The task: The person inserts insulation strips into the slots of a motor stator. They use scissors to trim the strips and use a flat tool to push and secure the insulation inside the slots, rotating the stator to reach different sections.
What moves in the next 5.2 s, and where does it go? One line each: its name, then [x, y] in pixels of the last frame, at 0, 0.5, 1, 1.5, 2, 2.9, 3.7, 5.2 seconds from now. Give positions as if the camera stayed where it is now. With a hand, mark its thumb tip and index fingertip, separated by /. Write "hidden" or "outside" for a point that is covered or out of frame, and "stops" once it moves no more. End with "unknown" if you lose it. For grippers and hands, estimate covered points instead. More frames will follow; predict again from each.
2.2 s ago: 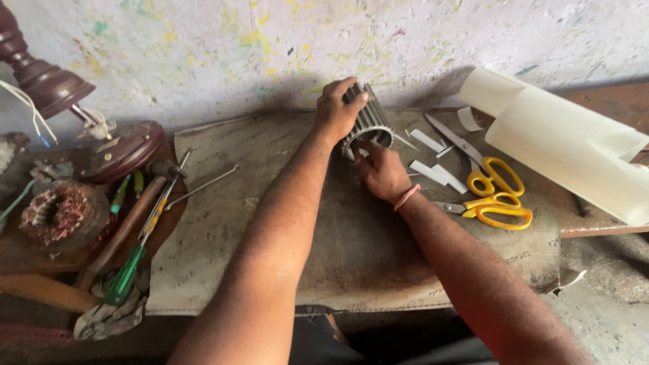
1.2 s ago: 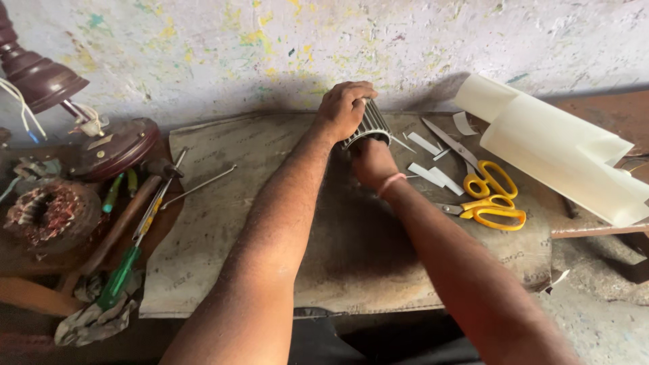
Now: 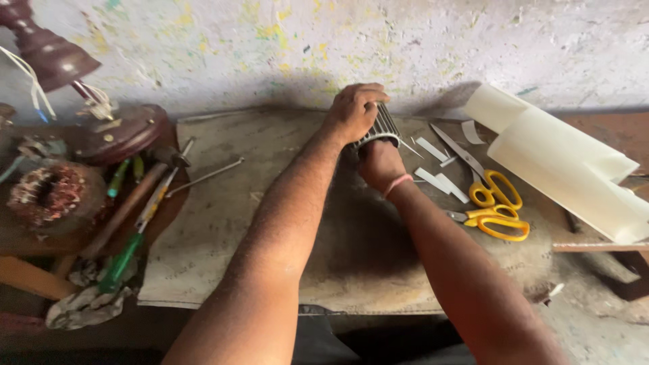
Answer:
flat metal file with orange handle: [368, 153] [366, 152] [365, 151] [379, 163] [369, 157] [368, 156] [368, 156] [391, 162]
right hand: [363, 155]/[360, 151] [365, 152]/[362, 147] [367, 160]/[364, 162] [386, 178]/[389, 152] [373, 172]/[371, 159] [372, 174]/[365, 156] [375, 178]/[366, 156] [403, 183]/[398, 161]

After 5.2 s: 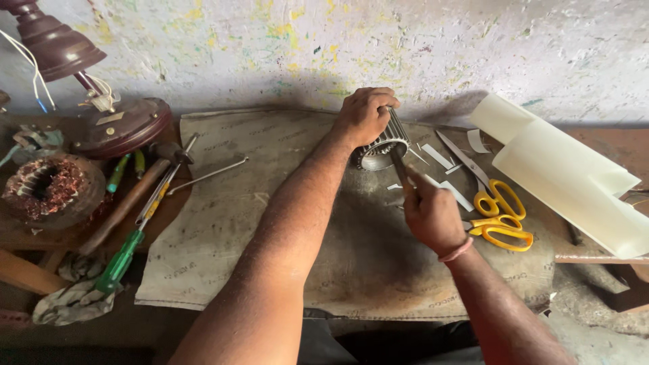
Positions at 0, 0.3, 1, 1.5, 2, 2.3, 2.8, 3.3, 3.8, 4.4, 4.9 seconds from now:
flat metal file with orange handle: [400, 168] [386, 162] [378, 154] [379, 158] [376, 157] [379, 156] [383, 156] [388, 155] [380, 158] stops
right hand: [410, 189]/[406, 168] [392, 179]/[390, 157] [379, 174]/[381, 162] [381, 179]/[377, 155] [383, 178]/[377, 156] [369, 157]/[372, 157] [376, 162]/[371, 152] [397, 179]/[394, 156] [391, 183]/[385, 154] [389, 185]/[388, 162] [392, 179]/[386, 155]

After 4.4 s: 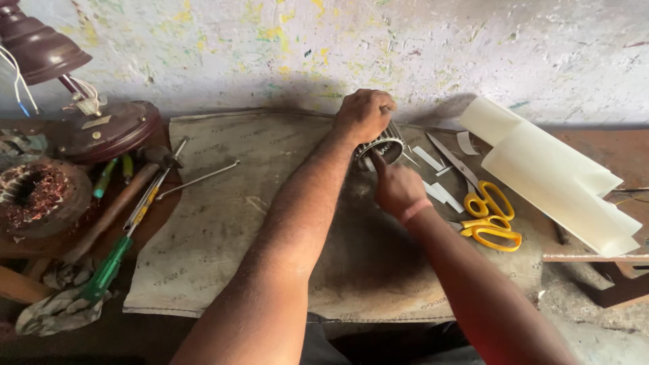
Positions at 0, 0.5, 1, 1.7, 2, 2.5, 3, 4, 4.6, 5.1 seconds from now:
flat metal file with orange handle: [373, 156] [373, 155] [373, 153] [373, 151] [390, 166] [380, 160] [375, 155] [379, 160] [376, 155] [372, 153]
right hand: [382, 186]/[381, 163] [385, 180]/[379, 156] [378, 168]/[372, 153] [381, 184]/[376, 158] [404, 194]/[399, 167] [392, 190]/[388, 159] [381, 178]/[381, 165] [388, 188]/[380, 155] [383, 182]/[381, 164] [383, 171]/[375, 153]

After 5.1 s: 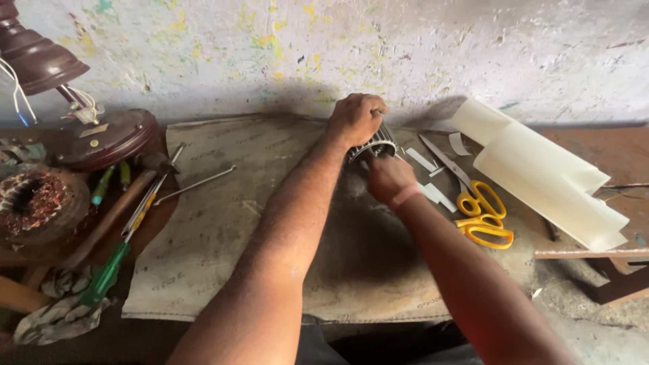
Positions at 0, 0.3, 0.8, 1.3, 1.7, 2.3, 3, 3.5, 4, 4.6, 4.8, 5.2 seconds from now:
ribbed metal motor stator: [372, 137] [373, 136] [373, 134] [373, 142] [379, 154] [370, 139] [358, 164] [366, 170] [366, 170] [358, 173] [353, 165] [353, 157]
flat metal file with orange handle: [368, 155] [375, 163] [417, 178] [454, 189] [455, 188] [464, 192] [471, 180] [389, 205] [364, 201] [405, 189] [388, 174] [380, 156]
left hand: [378, 112]/[384, 110] [378, 112]/[382, 110] [380, 109]/[383, 94] [395, 100]/[375, 103] [410, 126]/[392, 128] [345, 90]/[334, 113] [333, 132]/[319, 131] [396, 191]/[390, 191] [363, 179]/[360, 180] [340, 144]/[323, 128] [338, 131]/[325, 126] [356, 119]/[347, 122]
right hand: [380, 173]/[372, 155] [379, 198]/[377, 166] [420, 206]/[406, 175] [455, 210]/[464, 187] [459, 209]/[467, 187] [462, 212]/[474, 190] [463, 207]/[461, 206] [404, 235]/[403, 221] [429, 197]/[424, 204] [414, 206]/[414, 183] [408, 195]/[395, 166] [412, 190]/[387, 153]

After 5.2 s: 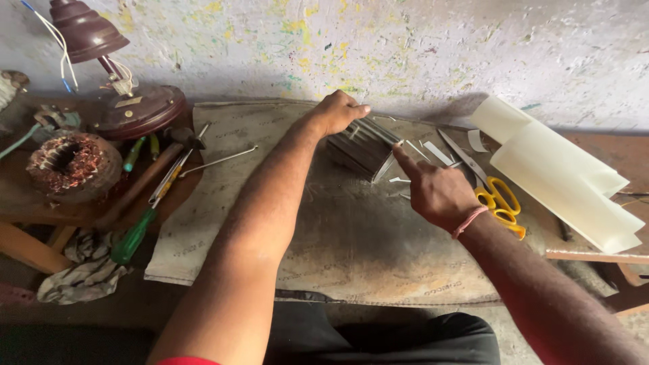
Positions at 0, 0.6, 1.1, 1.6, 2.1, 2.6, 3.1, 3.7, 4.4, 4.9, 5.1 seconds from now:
ribbed metal motor stator: [364, 147] [348, 152] [345, 149] [346, 148] [347, 148] [348, 149] [354, 139] [374, 136] stops
flat metal file with orange handle: [391, 146] [352, 124] [347, 120] [348, 119] [345, 118] [348, 119] [372, 131] [401, 148] [394, 131] [395, 129] [386, 118]
left hand: [369, 110]/[360, 113] [336, 104]/[354, 118] [333, 104]/[350, 119] [336, 104]/[352, 119] [333, 103]/[350, 117] [331, 103]/[352, 120] [372, 151]/[317, 107] [384, 161]/[377, 101] [383, 160]/[365, 95] stops
right hand: [420, 181]/[398, 143] [385, 148]/[362, 120] [382, 142]/[355, 112] [382, 139]/[354, 115] [381, 137]/[352, 112] [387, 141]/[359, 118] [415, 172]/[391, 136] [407, 162]/[403, 135] [401, 141]/[391, 120] [399, 138]/[393, 120] [391, 126]/[385, 110]

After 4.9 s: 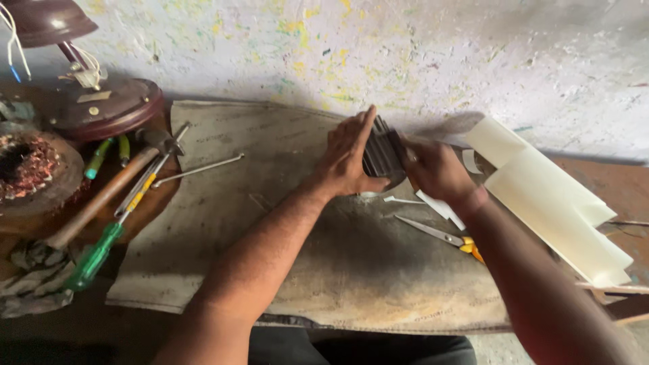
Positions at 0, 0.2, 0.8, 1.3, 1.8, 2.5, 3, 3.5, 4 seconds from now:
ribbed metal motor stator: [381, 153] [378, 153] [376, 152] [376, 153] [376, 149] [372, 144] [375, 153] [379, 157] [380, 158]
flat metal file with orange handle: [401, 147] [391, 134] [381, 118] [383, 121] [459, 188] [456, 197] [428, 180] [399, 146] [402, 149]
left hand: [387, 179]/[370, 106] [385, 179]/[370, 106] [382, 179]/[367, 105] [387, 179]/[368, 104] [385, 184]/[374, 109] [373, 166]/[356, 92] [380, 180]/[371, 104] [383, 182]/[378, 107] [388, 182]/[384, 107]
right hand: [405, 157]/[398, 137] [396, 144]/[390, 125] [387, 131]/[380, 110] [390, 131]/[385, 111] [462, 207]/[466, 180] [458, 216]/[465, 191] [435, 203]/[443, 176] [404, 151]/[397, 130] [408, 155]/[400, 138]

